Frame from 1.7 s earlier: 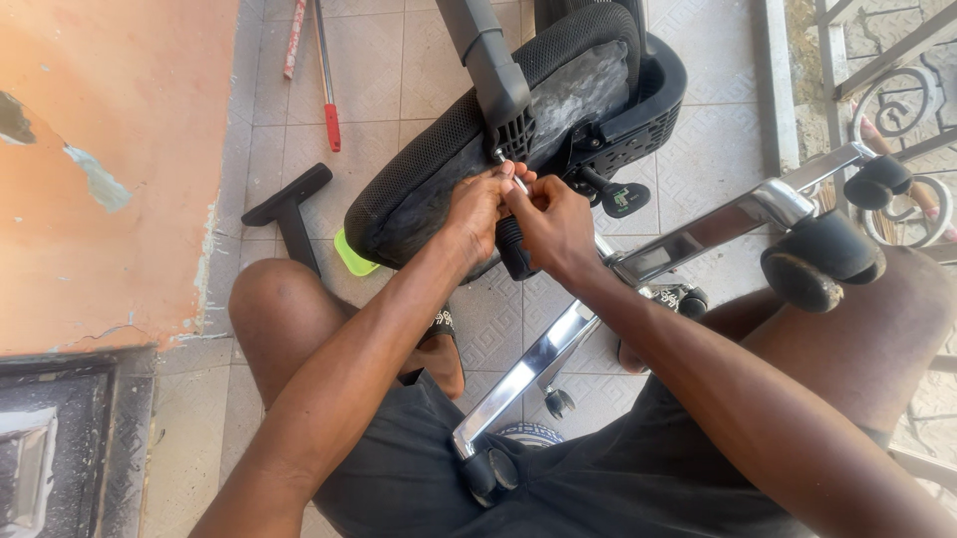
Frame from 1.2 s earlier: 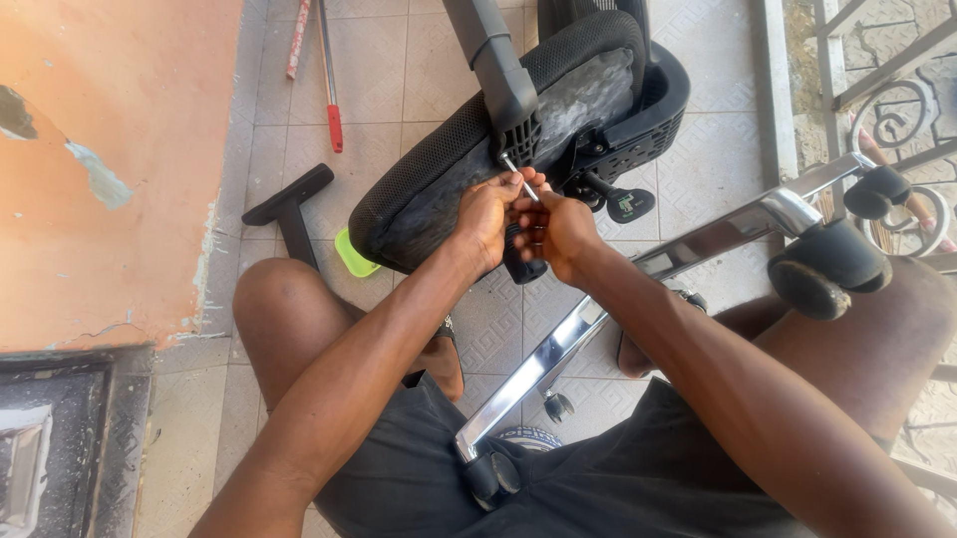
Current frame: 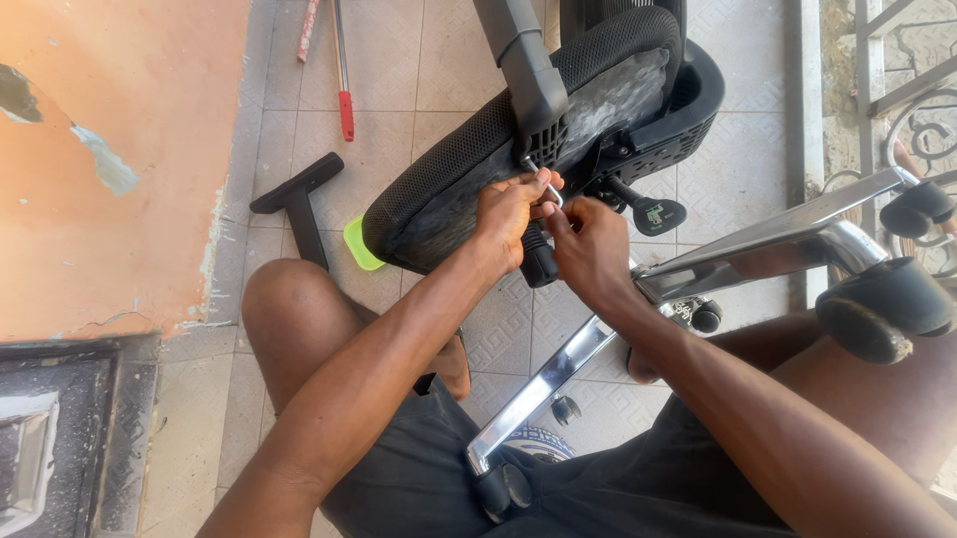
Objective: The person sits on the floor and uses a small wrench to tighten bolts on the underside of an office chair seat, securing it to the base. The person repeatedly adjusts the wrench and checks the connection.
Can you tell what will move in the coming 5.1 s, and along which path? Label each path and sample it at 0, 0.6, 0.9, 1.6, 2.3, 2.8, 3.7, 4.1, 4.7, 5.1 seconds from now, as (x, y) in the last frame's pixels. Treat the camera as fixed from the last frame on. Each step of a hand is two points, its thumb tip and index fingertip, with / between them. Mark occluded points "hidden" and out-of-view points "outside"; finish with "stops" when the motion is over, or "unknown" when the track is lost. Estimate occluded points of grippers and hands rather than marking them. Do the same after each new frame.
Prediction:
silver L-shaped hex wrench: (550, 190) (550, 187) (542, 184) (535, 183) (533, 182) (531, 182) (539, 179) stops
small silver bolt: (528, 161) (525, 158) (523, 156) (513, 155) (511, 154) (510, 155) (517, 153) stops
left hand: (549, 170)/(556, 183) (544, 160)/(550, 186) (538, 168)/(557, 179) (532, 159)/(548, 175) (535, 164)/(545, 176) (525, 159)/(548, 171) (545, 160)/(544, 184) (531, 159)/(550, 165) (527, 167)/(551, 166) (539, 158)/(548, 173)
right hand: (547, 206)/(553, 232) (563, 189)/(556, 202) (560, 188)/(549, 213) (565, 180)/(546, 209) (546, 189)/(537, 220) (557, 183)/(535, 220) (550, 191)/(537, 212) (572, 195)/(547, 209) (549, 187)/(542, 203) (550, 181)/(531, 216)

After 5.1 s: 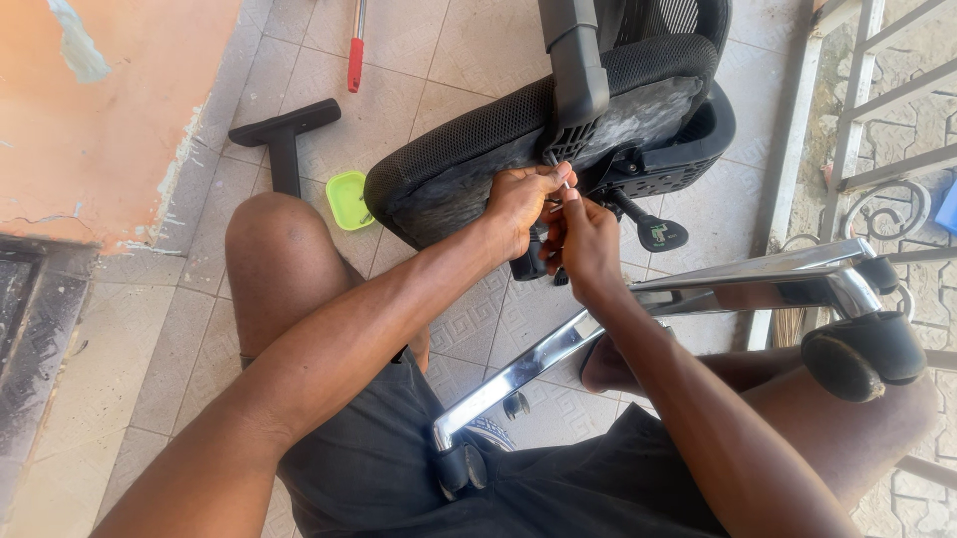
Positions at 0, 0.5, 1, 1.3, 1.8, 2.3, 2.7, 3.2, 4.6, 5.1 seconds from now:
right hand: (575, 190)/(547, 219) (591, 181)/(560, 211) (561, 188)/(579, 209) (586, 181)/(569, 200) (565, 198)/(586, 226) (576, 180)/(554, 205) (555, 193)/(580, 204) (604, 185)/(566, 206) (581, 184)/(558, 210) (546, 217)/(580, 207)

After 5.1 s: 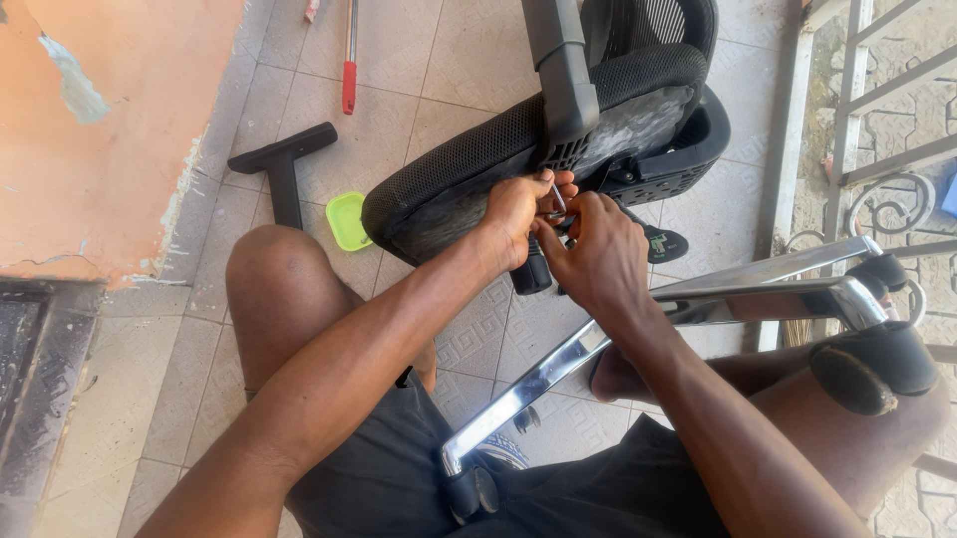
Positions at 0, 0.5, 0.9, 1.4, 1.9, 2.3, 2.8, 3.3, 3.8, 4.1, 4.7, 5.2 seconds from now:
silver L-shaped hex wrench: (559, 199) (556, 191) (558, 196) (557, 196) (564, 202) (562, 197) (563, 198) (575, 184) (561, 177) (553, 175) (329, 160) (346, 243)
left hand: (548, 173)/(569, 181) (550, 171)/(566, 184) (555, 170)/(564, 186) (541, 173)/(563, 180) (550, 178)/(564, 182) (554, 181)/(567, 188) (563, 194)/(574, 202) (580, 189)/(580, 202) (570, 179)/(566, 189) (557, 180)/(554, 188) (280, 135)/(316, 155) (313, 219)/(317, 225)
right hand: (538, 225)/(572, 212) (566, 227)/(572, 216) (577, 195)/(567, 228) (586, 191)/(556, 210) (555, 207)/(574, 202) (565, 213)/(569, 201) (574, 222)/(584, 230) (576, 207)/(582, 207) (560, 204)/(558, 206) (546, 202)/(554, 211) (325, 182)/(323, 165) (343, 252)/(345, 260)

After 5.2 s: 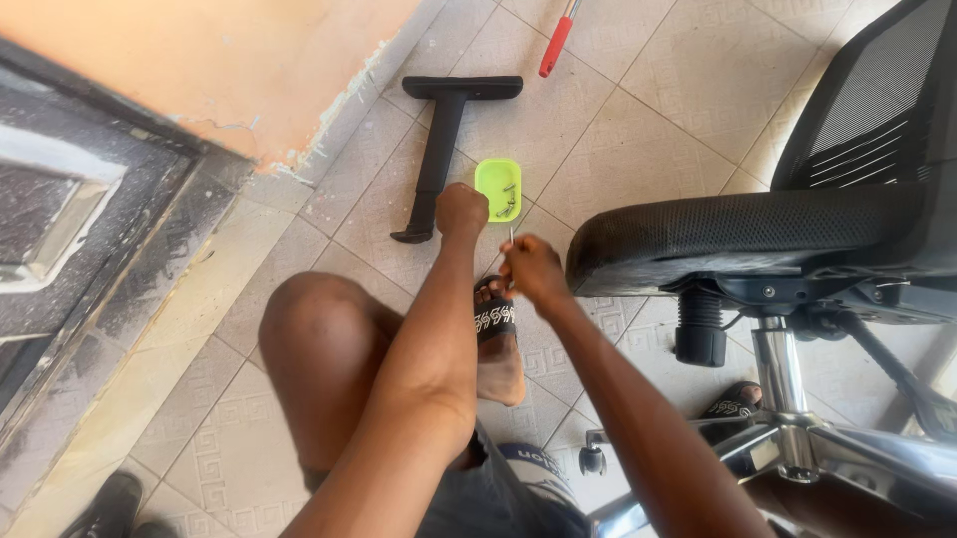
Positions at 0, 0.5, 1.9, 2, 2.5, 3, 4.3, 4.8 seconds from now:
silver L-shaped hex wrench: (511, 239) (519, 254) (818, 368) (808, 364) hidden hidden (837, 317) (851, 317)
small silver bolt: hidden hidden outside outside outside (930, 314) (806, 290) (819, 290)
left hand: (473, 193)/(472, 199) (503, 198)/(503, 190) outside outside outside (930, 308)/(927, 301) (806, 291)/(789, 297) (808, 284)/(782, 299)
right hand: (506, 248)/(502, 254) (515, 263)/(517, 261) (816, 375)/(803, 382) (803, 372)/(797, 383) (678, 353)/(681, 360) (732, 346)/(723, 351) (831, 307)/(803, 302) (831, 307)/(812, 308)

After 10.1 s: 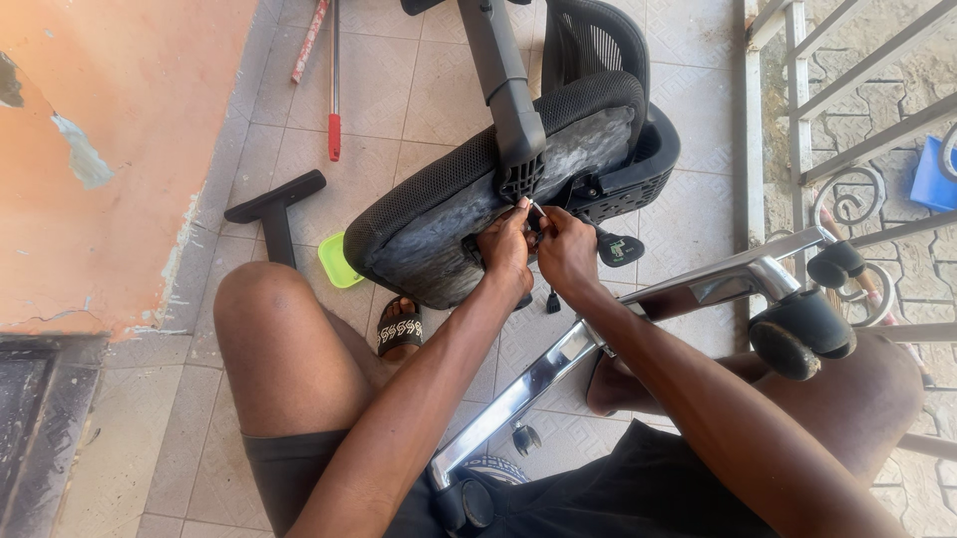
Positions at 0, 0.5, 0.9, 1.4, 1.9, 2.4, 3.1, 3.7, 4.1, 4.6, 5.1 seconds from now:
silver L-shaped hex wrench: (538, 209) (535, 210) (536, 206) (537, 222) (536, 231) (537, 225) (541, 232) (538, 230) (546, 229) (533, 233) (551, 227)
left hand: (526, 201)/(530, 214) (523, 203)/(532, 210) (523, 204)/(532, 210) (528, 205)/(549, 207) (530, 206)/(537, 208) (531, 203)/(546, 213) (539, 202)/(540, 215) (533, 205)/(558, 211) (545, 200)/(551, 214) (545, 202)/(528, 226) (542, 199)/(552, 210)
right hand: (547, 220)/(543, 210) (543, 222)/(539, 214) (539, 217)/(539, 223) (537, 211)/(529, 227) (535, 249)/(543, 231) (545, 234)/(528, 240) (550, 233)/(541, 235) (549, 240)/(542, 238) (567, 227)/(544, 246) (543, 229)/(538, 247) (572, 226)/(555, 242)

